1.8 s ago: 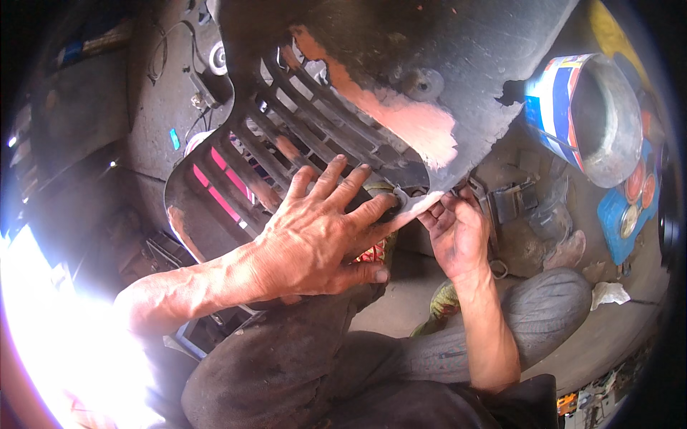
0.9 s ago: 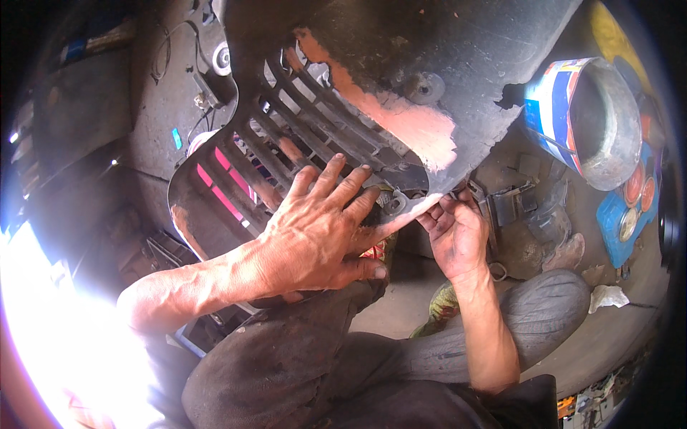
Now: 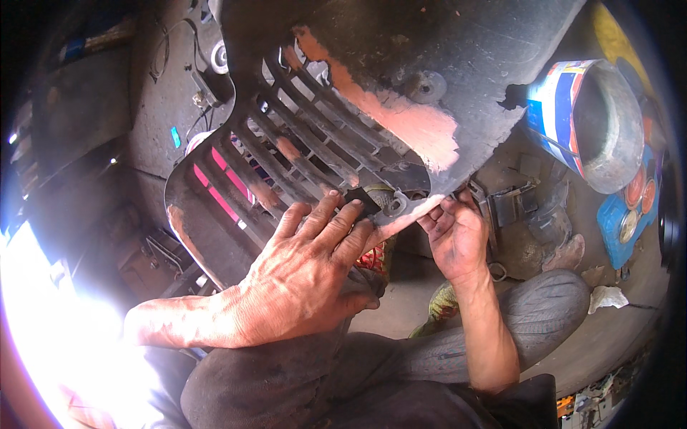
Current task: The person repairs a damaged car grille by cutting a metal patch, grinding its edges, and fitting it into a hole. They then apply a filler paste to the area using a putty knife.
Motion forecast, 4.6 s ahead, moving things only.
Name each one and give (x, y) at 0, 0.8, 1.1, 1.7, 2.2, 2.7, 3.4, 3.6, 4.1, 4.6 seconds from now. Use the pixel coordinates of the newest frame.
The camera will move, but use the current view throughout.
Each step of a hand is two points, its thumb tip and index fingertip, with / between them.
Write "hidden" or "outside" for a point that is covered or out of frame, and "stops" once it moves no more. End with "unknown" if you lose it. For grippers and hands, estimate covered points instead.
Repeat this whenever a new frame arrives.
left hand: (358, 300)/(374, 224) (332, 413)/(365, 346) (297, 412)/(333, 366) (313, 255)/(315, 251) (272, 248)/(262, 256) (235, 161)/(221, 155) (221, 262)/(229, 249) (221, 340)/(224, 308) (420, 221)/(427, 221) (452, 195)/(458, 196)
right hand: (446, 200)/(443, 178) (451, 199)/(448, 175) (446, 197)/(444, 175) (467, 167)/(452, 160) (486, 156)/(477, 155) (480, 164)/(469, 166) (455, 158)/(443, 158) (458, 152)/(449, 154) (451, 167)/(447, 151) (331, 330)/(317, 308)

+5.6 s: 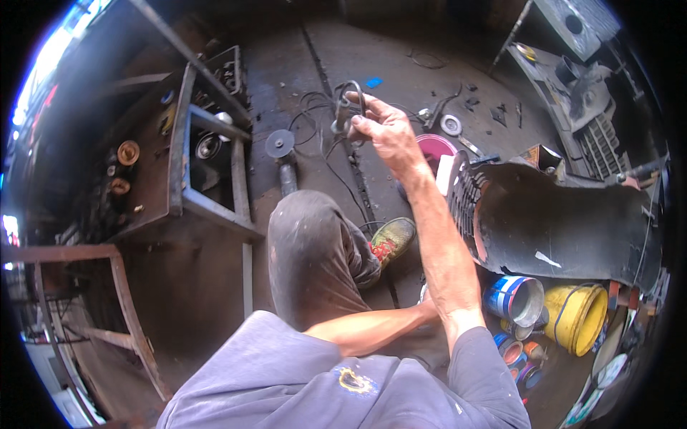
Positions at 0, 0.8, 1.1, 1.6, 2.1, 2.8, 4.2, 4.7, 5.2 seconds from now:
soldering iron with wrapped handle: (341, 114) (349, 186) (447, 211) (522, 295) (504, 267) (497, 245) (477, 232) stops
small dark flat patch piece: hidden hidden hidden (440, 274) (441, 264) (454, 277) (454, 281) (458, 274) (461, 266)
left hand: (453, 297)/(447, 299) (319, 171)/(346, 174) (409, 334)/(420, 317) (442, 280)/(432, 275) (454, 271)/(451, 269) (459, 279)/(459, 273) (452, 280)/(454, 276) (464, 273)/(462, 273) (462, 269)/(462, 271)
right hand: (352, 119)/(347, 96) (388, 250)/(372, 231) (465, 249)/(426, 231) (513, 317)/(506, 301) (495, 289)/(491, 279) (492, 265)/(489, 259) (471, 258)/(478, 246) stops

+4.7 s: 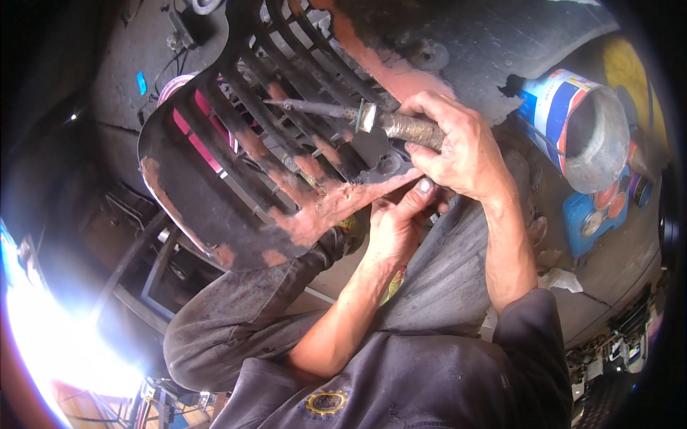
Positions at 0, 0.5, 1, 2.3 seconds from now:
soldering iron with wrapped handle: (367, 117) (368, 116) (491, 136) (489, 138)
small dark flat patch piece: (422, 171) (418, 157) (413, 142) (406, 145)
right hand: (418, 143)/(408, 113) (421, 140)/(413, 108) (458, 179)/(483, 157) (451, 173)/(468, 159)

